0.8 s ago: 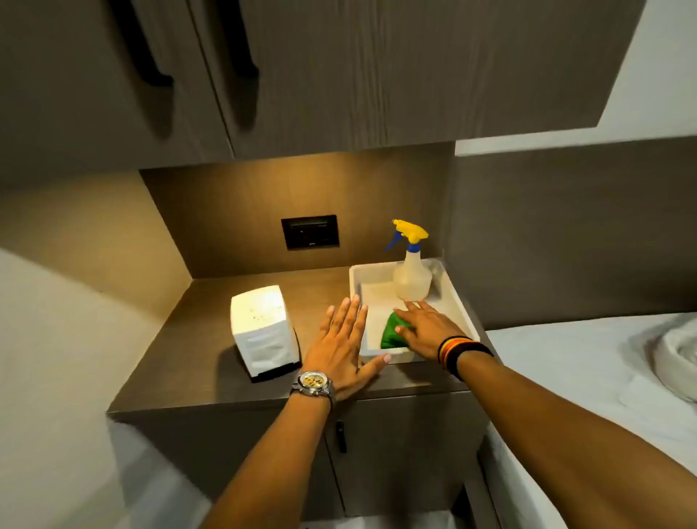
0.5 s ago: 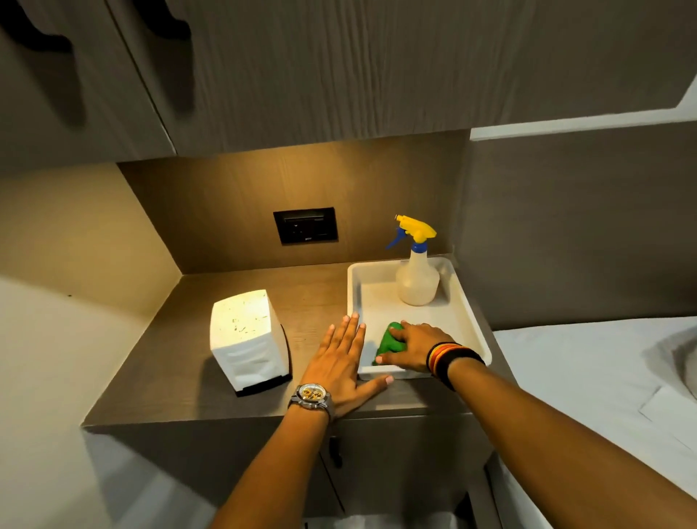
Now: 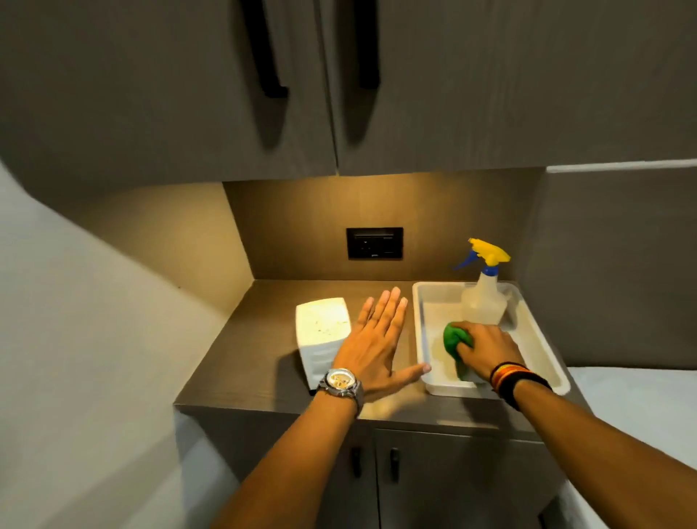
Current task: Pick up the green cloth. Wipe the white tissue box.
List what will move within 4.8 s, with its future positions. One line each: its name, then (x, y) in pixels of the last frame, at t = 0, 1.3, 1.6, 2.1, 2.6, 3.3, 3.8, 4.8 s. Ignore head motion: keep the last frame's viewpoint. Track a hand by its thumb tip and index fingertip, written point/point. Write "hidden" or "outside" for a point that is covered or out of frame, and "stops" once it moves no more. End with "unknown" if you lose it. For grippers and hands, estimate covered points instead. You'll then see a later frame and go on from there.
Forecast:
green cloth: (458, 340) (328, 316) (327, 317) (324, 306) (343, 316) (339, 311) (334, 332) (357, 352)
left hand: (428, 362)/(402, 298) (353, 350)/(298, 319) (352, 349)/(296, 322) (357, 354)/(297, 326) (357, 356)/(297, 323) (357, 355)/(295, 321) (354, 356)/(305, 316) (340, 313)/(340, 294)
right hand: (459, 347)/(451, 331) (327, 335)/(326, 300) (327, 334)/(330, 300) (325, 317)/(324, 292) (358, 323)/(337, 306) (349, 311)/(330, 304) (347, 355)/(319, 330) (342, 367)/(367, 332)

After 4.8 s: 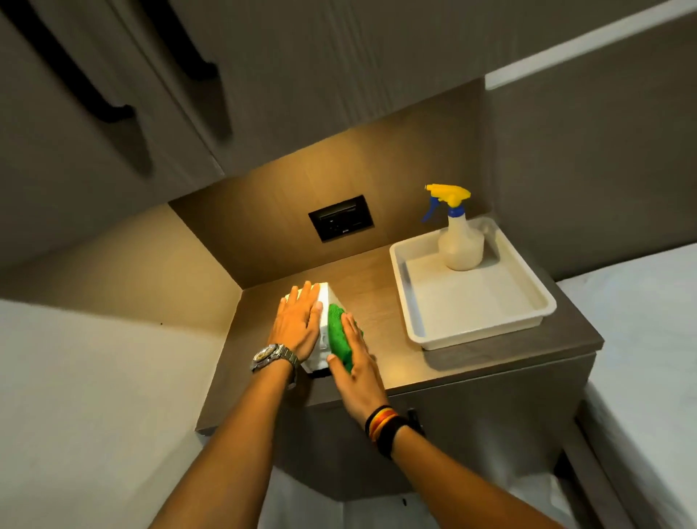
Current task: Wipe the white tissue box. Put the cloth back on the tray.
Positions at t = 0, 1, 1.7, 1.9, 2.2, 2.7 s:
green cloth: (340, 335) (343, 304) (337, 328) (342, 337) (358, 346) (447, 295)
left hand: (317, 301)/(314, 283) (313, 308)/(310, 285) (313, 309)/(311, 286) (313, 308)/(311, 285) (315, 307)/(312, 285) (411, 300)/(401, 277)
right hand: (329, 353)/(345, 312) (345, 318)/(343, 288) (335, 356)/(341, 308) (340, 363)/(347, 317) (370, 363)/(361, 319) (458, 300)/(442, 275)

